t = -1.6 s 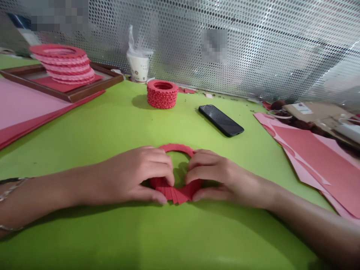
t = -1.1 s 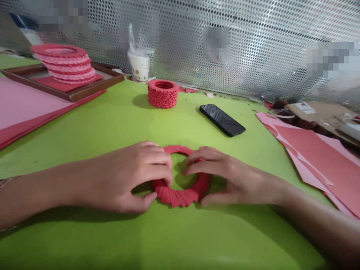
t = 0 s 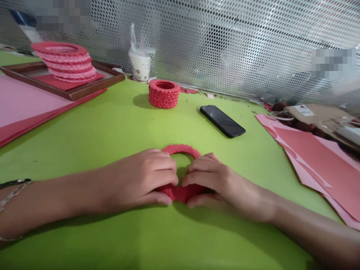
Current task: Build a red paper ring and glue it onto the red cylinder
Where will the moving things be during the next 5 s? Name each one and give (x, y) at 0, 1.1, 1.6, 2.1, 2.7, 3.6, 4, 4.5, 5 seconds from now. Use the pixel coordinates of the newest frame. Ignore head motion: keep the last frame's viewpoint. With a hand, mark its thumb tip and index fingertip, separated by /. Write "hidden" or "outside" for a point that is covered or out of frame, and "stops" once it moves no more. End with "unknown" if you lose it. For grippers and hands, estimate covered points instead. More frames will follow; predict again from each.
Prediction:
red pleated paper ring: (181, 173) (182, 180) (179, 178) (178, 176) (177, 183) (186, 169) (189, 168) (250, 152) (203, 148)
red cylinder of stacked paper rings: (164, 94) (164, 94) (164, 94) (164, 94) (164, 94) (164, 94) (164, 94) (183, 116) (213, 177)
left hand: (185, 206)/(171, 195) (171, 199)/(168, 197) (177, 207)/(165, 197) (174, 213)/(165, 197) (154, 225)/(179, 156) (165, 179)/(173, 123) (164, 87)/(162, 81) (170, 119)/(168, 113) (191, 182)/(188, 111)
right hand: (185, 206)/(183, 192) (198, 213)/(185, 187) (192, 207)/(184, 196) (194, 203)/(187, 194) (199, 219)/(182, 163) (197, 202)/(187, 149) (200, 200)/(188, 152) (294, 210)/(234, 139) (217, 183)/(204, 148)

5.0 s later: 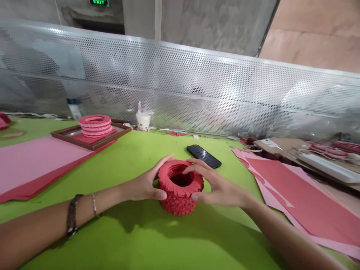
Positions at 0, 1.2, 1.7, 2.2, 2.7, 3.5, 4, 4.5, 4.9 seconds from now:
red pleated paper ring: (181, 177) (178, 180) (179, 179) (183, 174) (172, 200) (177, 199) (176, 198) (177, 196) (174, 197)
red cylinder of stacked paper rings: (179, 191) (179, 180) (179, 179) (179, 175) (152, 152) (149, 154) stops
left hand: (169, 198)/(173, 153) (168, 208)/(174, 154) (169, 207)/(175, 154) (166, 204)/(170, 150) (158, 162)/(155, 146) (175, 223)/(169, 214) (163, 229)/(168, 209) (166, 214)/(167, 208) (173, 222)/(169, 212)
right hand: (189, 201)/(182, 177) (188, 208)/(189, 150) (188, 216)/(188, 150) (193, 208)/(192, 146) (186, 227)/(176, 184) (182, 222)/(183, 214) (189, 219)/(185, 210) (186, 223)/(181, 210) (188, 215)/(185, 209)

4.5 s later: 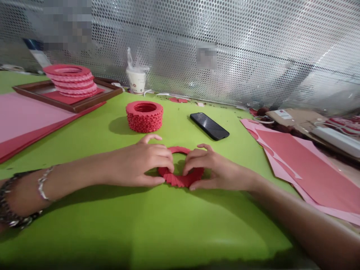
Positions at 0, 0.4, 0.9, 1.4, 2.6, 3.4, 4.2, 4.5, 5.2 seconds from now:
red pleated paper ring: (181, 167) (177, 167) (176, 167) (177, 168) (145, 107) (160, 123) (179, 148) (180, 154) (181, 158)
red cylinder of stacked paper rings: (145, 116) (145, 116) (145, 116) (145, 116) (146, 117) (160, 134) (178, 149) (180, 153) (182, 157)
left hand: (168, 183)/(168, 177) (176, 191)/(171, 181) (158, 178)/(167, 176) (173, 190)/(172, 183) (148, 117)/(145, 98) (164, 135)/(162, 117) (171, 181)/(182, 129) (168, 192)/(190, 127) (167, 192)/(189, 125)
right hand: (190, 193)/(184, 179) (193, 185)/(189, 178) (194, 192)/(185, 173) (191, 188)/(187, 181) (202, 155)/(193, 141) (196, 156)/(192, 128) (194, 152)/(188, 129) (196, 167)/(189, 130) (201, 171)/(191, 130)

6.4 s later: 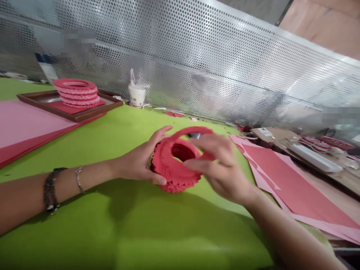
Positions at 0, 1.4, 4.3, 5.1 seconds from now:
red pleated paper ring: (188, 149) (178, 159) (181, 161) (164, 134)
red cylinder of stacked paper rings: (177, 165) (176, 171) (179, 172) (162, 141)
left hand: (169, 185)/(174, 125) (160, 182)/(176, 135) unknown
right hand: (211, 155)/(195, 158) (193, 182)/(181, 168) (194, 190)/(180, 160) (163, 151)/(167, 139)

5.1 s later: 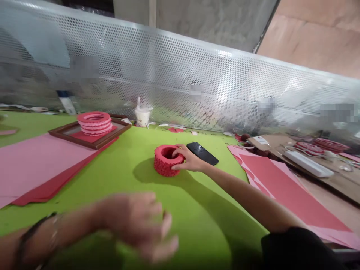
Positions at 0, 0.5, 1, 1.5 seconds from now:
red pleated paper ring: (169, 154) (157, 142) (172, 139) (177, 150)
red cylinder of stacked paper rings: (169, 161) (158, 149) (157, 150) (144, 141)
left hand: (156, 212)/(163, 209) (154, 163)/(159, 156) (154, 162)/(159, 154) (140, 149)/(143, 138)
right hand: (170, 170)/(172, 159) (157, 151)/(161, 148) (173, 143)/(177, 146) (178, 154)/(181, 157)

